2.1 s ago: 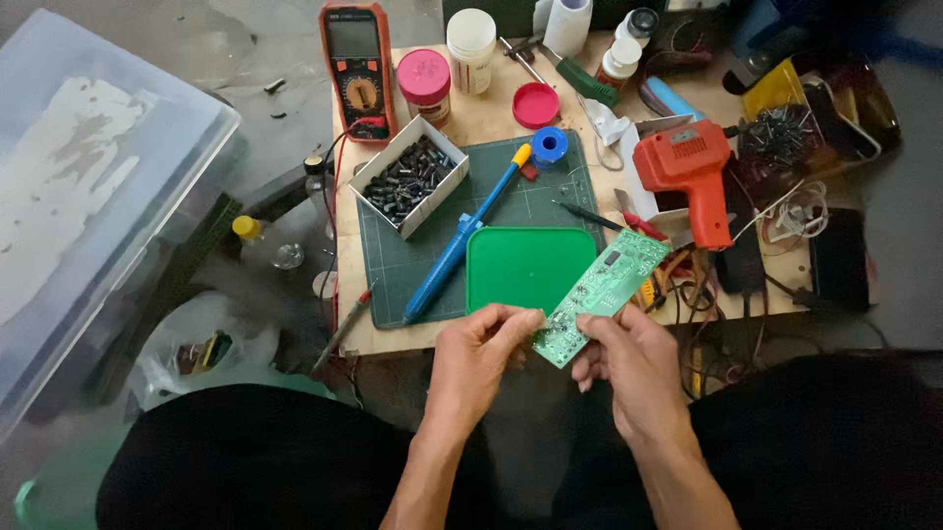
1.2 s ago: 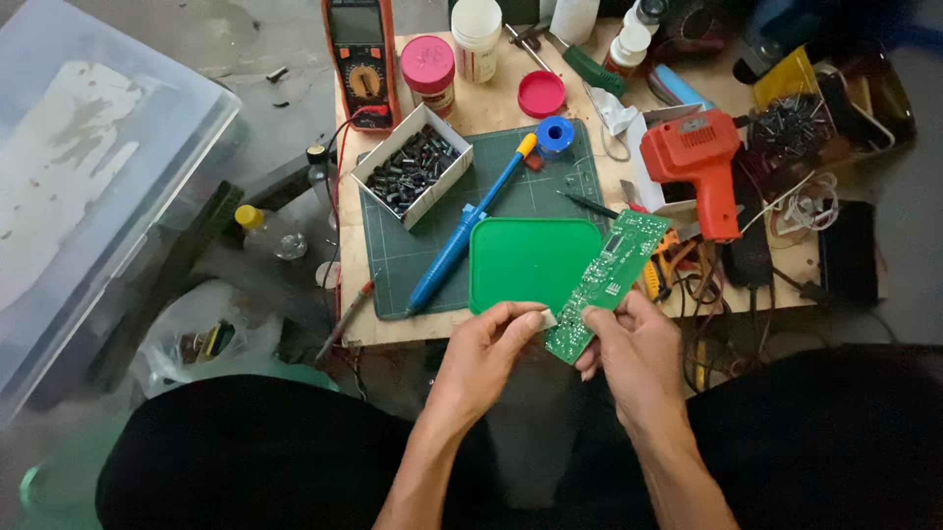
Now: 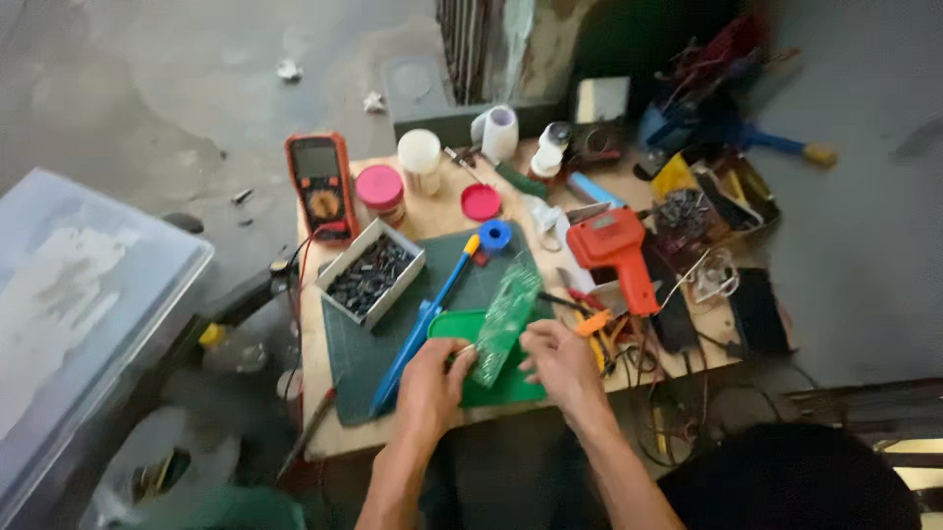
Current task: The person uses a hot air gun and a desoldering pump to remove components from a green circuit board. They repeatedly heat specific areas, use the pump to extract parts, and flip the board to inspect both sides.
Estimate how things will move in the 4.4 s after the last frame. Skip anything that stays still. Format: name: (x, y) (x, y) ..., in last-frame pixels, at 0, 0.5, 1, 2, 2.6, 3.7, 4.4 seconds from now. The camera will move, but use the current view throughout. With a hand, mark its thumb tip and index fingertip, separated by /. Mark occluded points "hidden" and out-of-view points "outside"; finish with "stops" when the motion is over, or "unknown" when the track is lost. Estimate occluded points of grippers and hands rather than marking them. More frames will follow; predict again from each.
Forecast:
red soldering gun: (611, 247) (610, 241) (654, 313) (560, 404) (557, 403) (554, 409) (564, 409)
right hand: (532, 332)/(529, 333) (615, 271)/(640, 256) (586, 337)/(592, 336) (525, 431)/(535, 442) (523, 429)/(528, 442) (529, 441)/(536, 422) (526, 433)/(529, 402)

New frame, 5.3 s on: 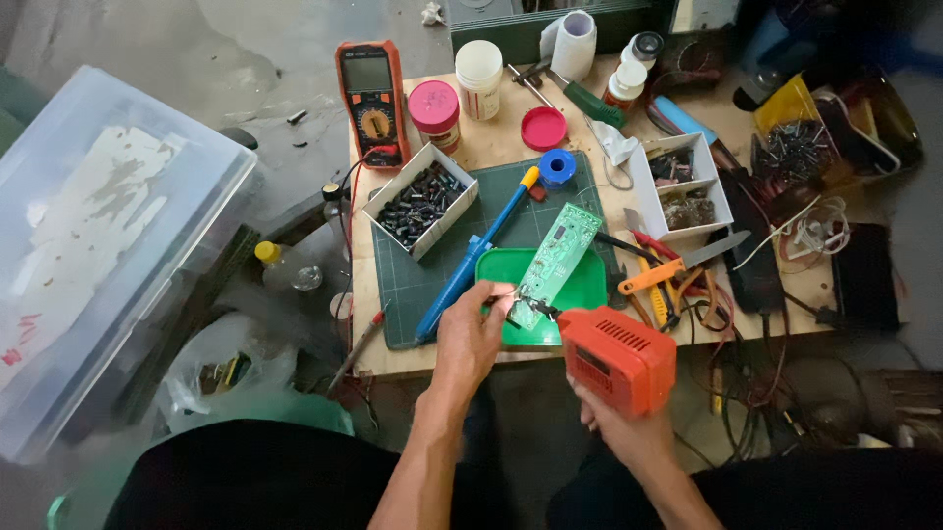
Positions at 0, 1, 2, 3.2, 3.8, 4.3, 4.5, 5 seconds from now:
red soldering gun: (617, 361) (623, 355) (626, 357) (612, 358) (613, 356) (660, 357) (694, 268) (689, 182)
right hand: (571, 384)/(579, 346) (574, 370)/(574, 378) (575, 372)/(574, 376) (565, 377)/(575, 408) (565, 375)/(574, 402) (595, 364)/(601, 388) (660, 281)/(697, 259) (666, 223)/(677, 224)

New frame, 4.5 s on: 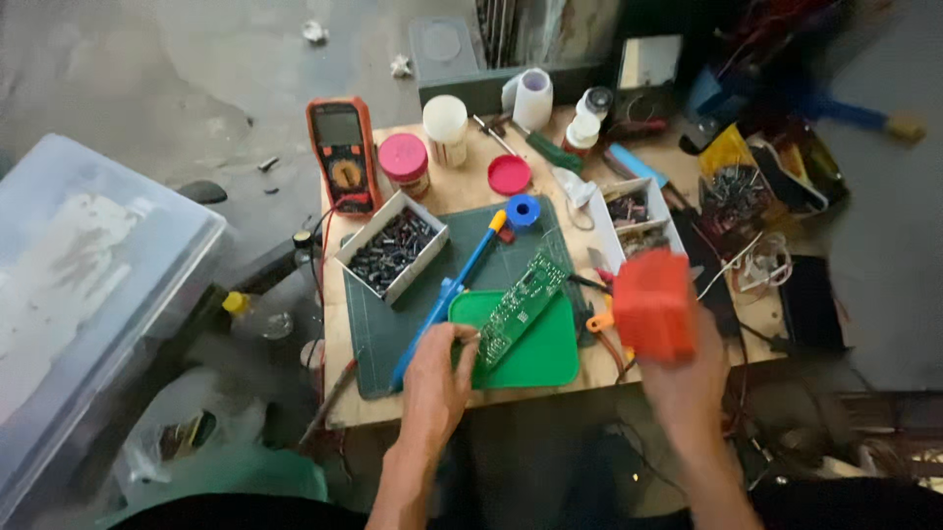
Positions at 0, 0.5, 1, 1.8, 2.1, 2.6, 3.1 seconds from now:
green and tan circuit board: (522, 308) (515, 303) (610, 331) (634, 401) (651, 404) (645, 407) (626, 400)
red soldering gun: (654, 306) (644, 225) (658, 250) stops
left hand: (476, 346)/(473, 340) (480, 344)/(477, 336) (516, 390)/(529, 372) (533, 410)/(517, 382) (551, 407)/(545, 386) (543, 393)/(545, 385) (520, 391)/(524, 380)
right hand: (624, 320)/(656, 297) (626, 264)/(636, 263) (615, 331)/(597, 312) (666, 438)/(659, 354) (677, 445)/(676, 357) (652, 454)/(673, 372) (626, 437)/(647, 366)

